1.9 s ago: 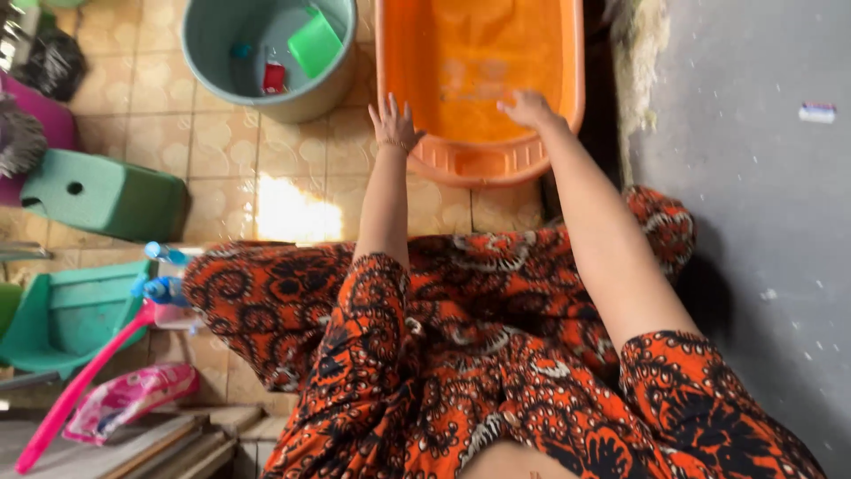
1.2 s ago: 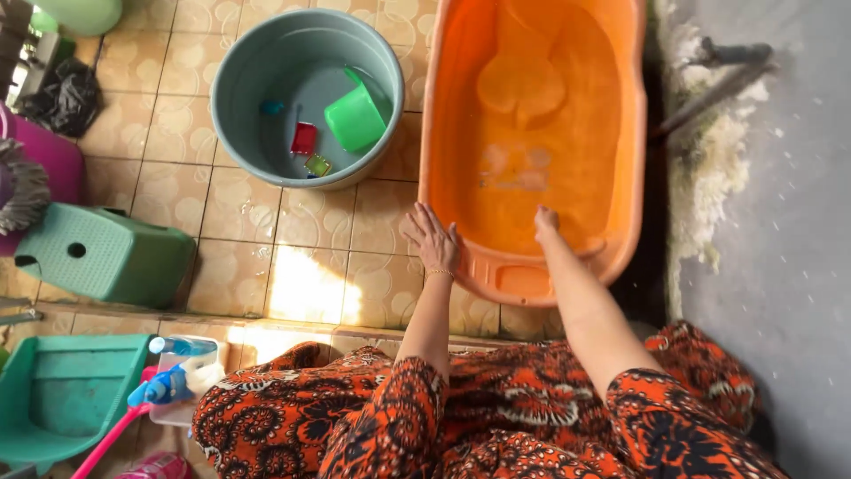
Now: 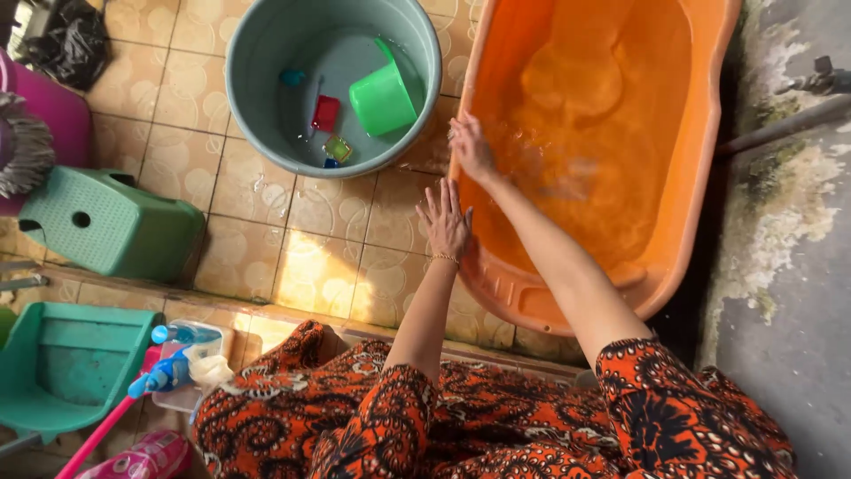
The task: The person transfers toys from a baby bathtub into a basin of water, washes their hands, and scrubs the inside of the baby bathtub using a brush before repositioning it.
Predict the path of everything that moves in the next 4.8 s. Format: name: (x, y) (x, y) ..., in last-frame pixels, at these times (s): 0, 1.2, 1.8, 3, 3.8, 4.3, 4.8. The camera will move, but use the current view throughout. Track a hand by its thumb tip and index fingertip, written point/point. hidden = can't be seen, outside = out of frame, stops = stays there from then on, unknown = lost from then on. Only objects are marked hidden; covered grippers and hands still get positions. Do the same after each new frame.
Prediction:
pink long-handled scrub brush: (112, 420) (112, 420) (112, 420) (123, 401) (62, 347) (290, 116) (490, 117)
left hand: (471, 208)/(448, 181) (467, 209)/(446, 183) (470, 213)/(448, 187) (97, 415)/(81, 415) (14, 369)/(13, 372) (261, 142)/(254, 140) (512, 149)/(498, 151)
right hand: (451, 137)/(456, 113) (467, 135)/(457, 142) (482, 250)/(479, 251) (167, 328)/(135, 328) (198, 293)/(166, 284) (381, 167)/(369, 144) (500, 194)/(511, 164)

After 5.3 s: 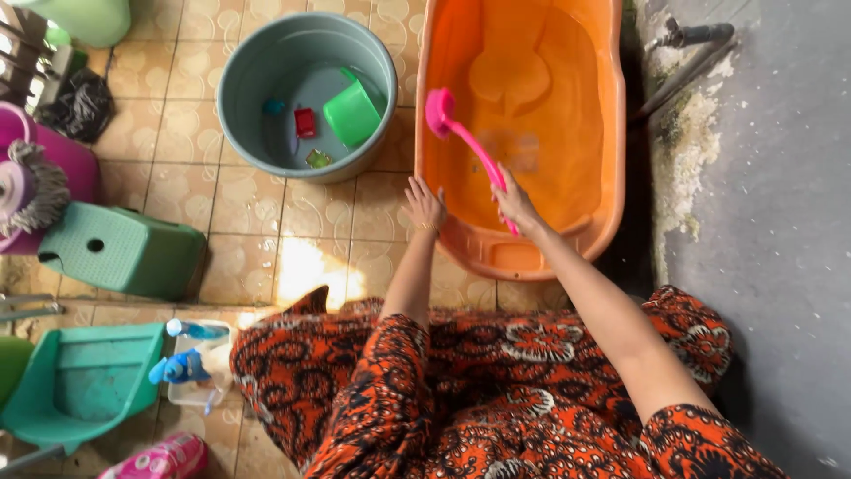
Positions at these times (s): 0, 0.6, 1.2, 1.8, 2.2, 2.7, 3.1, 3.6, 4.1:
pink long-handled scrub brush: (473, 145) (455, 72) (459, 93) (471, 151) (464, 110) (470, 153) (469, 137) (467, 138) (473, 153)
right hand: (493, 188)/(500, 166) (460, 112)/(471, 93) (468, 128)/(471, 114) (491, 185)/(489, 170) (472, 134)/(471, 125) (484, 187)/(485, 170) (482, 166)/(481, 151) (476, 174)/(476, 160) (484, 181)/(484, 166)

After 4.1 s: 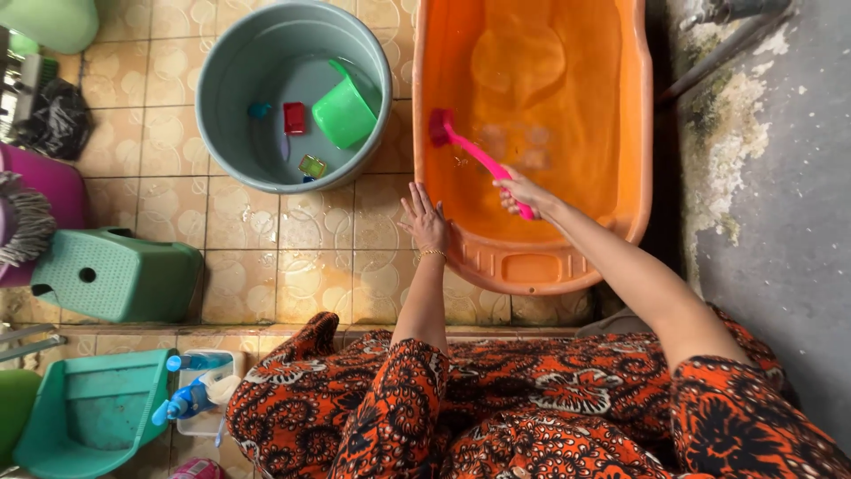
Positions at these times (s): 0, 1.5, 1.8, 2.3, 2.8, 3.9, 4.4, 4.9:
pink long-handled scrub brush: (483, 157) (481, 114) (494, 130) (537, 177) (498, 176) (558, 206) (588, 130) (572, 201)
right hand: (496, 185)/(494, 166) (488, 125)/(497, 124) (511, 155)/(500, 125) (561, 200)/(546, 172) (516, 199)/(505, 172) (584, 229)/(570, 202) (594, 149)/(594, 122) (591, 224)/(580, 200)

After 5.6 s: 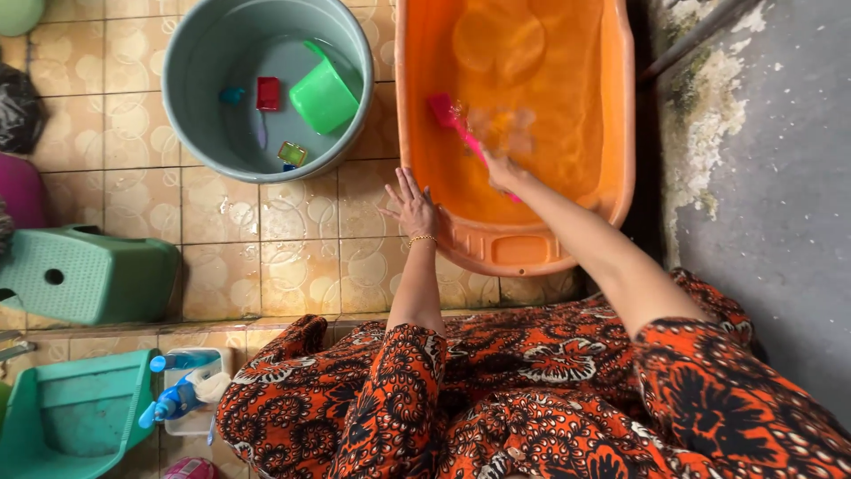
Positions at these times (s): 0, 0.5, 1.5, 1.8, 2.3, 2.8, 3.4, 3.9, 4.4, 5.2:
pink long-handled scrub brush: (473, 144) (490, 193) (508, 200) (570, 209) (600, 204) (596, 144) (608, 149) (608, 140) (618, 22) (654, 162)
left hand: (427, 187)/(405, 168) (432, 186)/(409, 168) (431, 182)/(409, 162) (438, 181)/(411, 161) (501, 206)/(477, 177) (503, 212)/(500, 180) (506, 214)/(500, 179) (503, 216)/(497, 182) (500, 214)/(494, 180) (507, 212)/(501, 178)
right hand: (493, 176)/(480, 135) (520, 229)/(508, 192) (536, 228)/(519, 193) (604, 233)/(577, 203) (617, 219)/(608, 203) (608, 167)/(602, 145) (631, 177)/(617, 148) (627, 158)/(611, 129) (638, 43)/(617, 15) (692, 208)/(676, 165)

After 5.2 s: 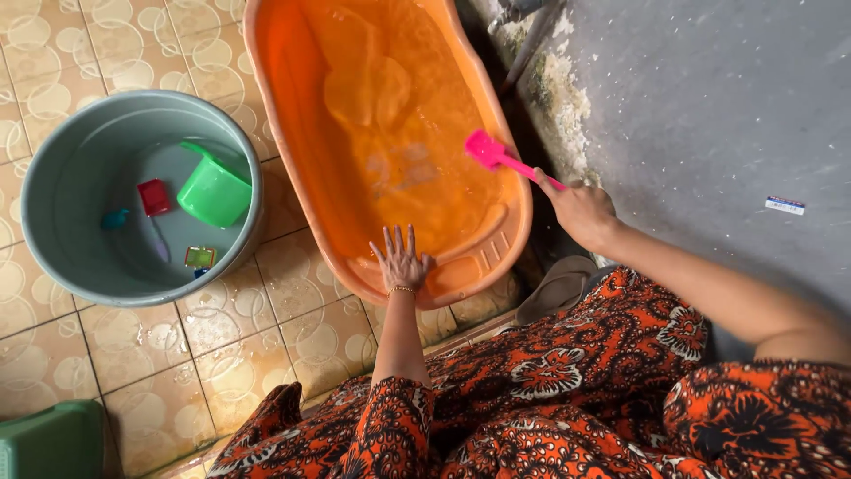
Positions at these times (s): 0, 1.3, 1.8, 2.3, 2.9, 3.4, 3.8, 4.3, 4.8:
pink long-handled scrub brush: (524, 169) (479, 83) (477, 131) (505, 197) (497, 176) (520, 210) (478, 233) (471, 253) (563, 237)
left hand: (425, 252)/(408, 223) (421, 256)/(404, 228) (423, 254)/(406, 225) (426, 255)/(408, 225) (425, 252)/(407, 224) (398, 273)/(359, 246) (391, 286)/(345, 262) (371, 272)/(333, 260) (388, 265)/(353, 249)
right hand: (570, 197)/(542, 166) (505, 117)/(485, 89) (497, 149)/(468, 128) (528, 208)/(492, 190) (511, 181)/(498, 172) (542, 222)/(519, 202) (509, 247)/(485, 218) (508, 270)/(479, 243) (621, 262)/(589, 233)

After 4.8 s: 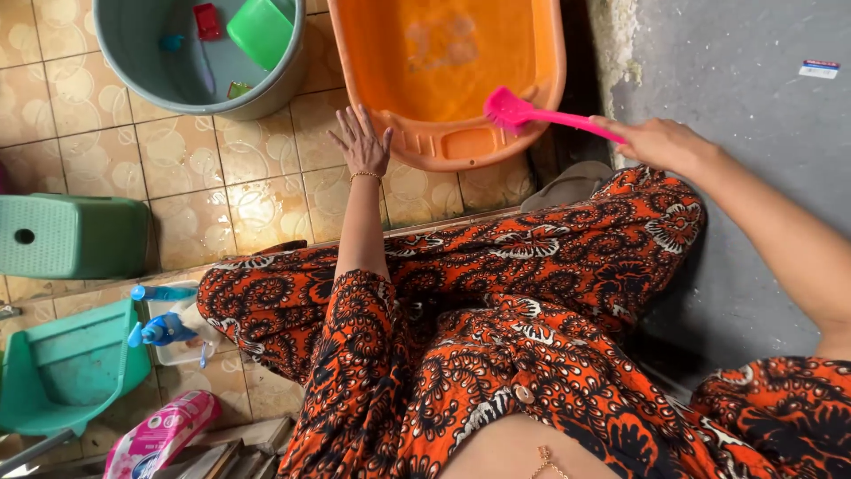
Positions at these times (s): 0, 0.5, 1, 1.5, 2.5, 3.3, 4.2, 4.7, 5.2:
pink long-handled scrub brush: (565, 120) (463, 118) (487, 108) (428, 34) (403, 32) (440, 103) outside (488, 2) outside
left hand: (390, 129)/(358, 107) (386, 127)/(352, 105) (412, 121)/(393, 99) stops
right hand: (616, 153)/(592, 119) (511, 144)/(493, 114) (496, 114)/(485, 100) (443, 54)/(430, 28) (418, 45)/(401, 24) (473, 123)/(449, 101) outside (496, 37)/(488, 3) (495, 19)/outside

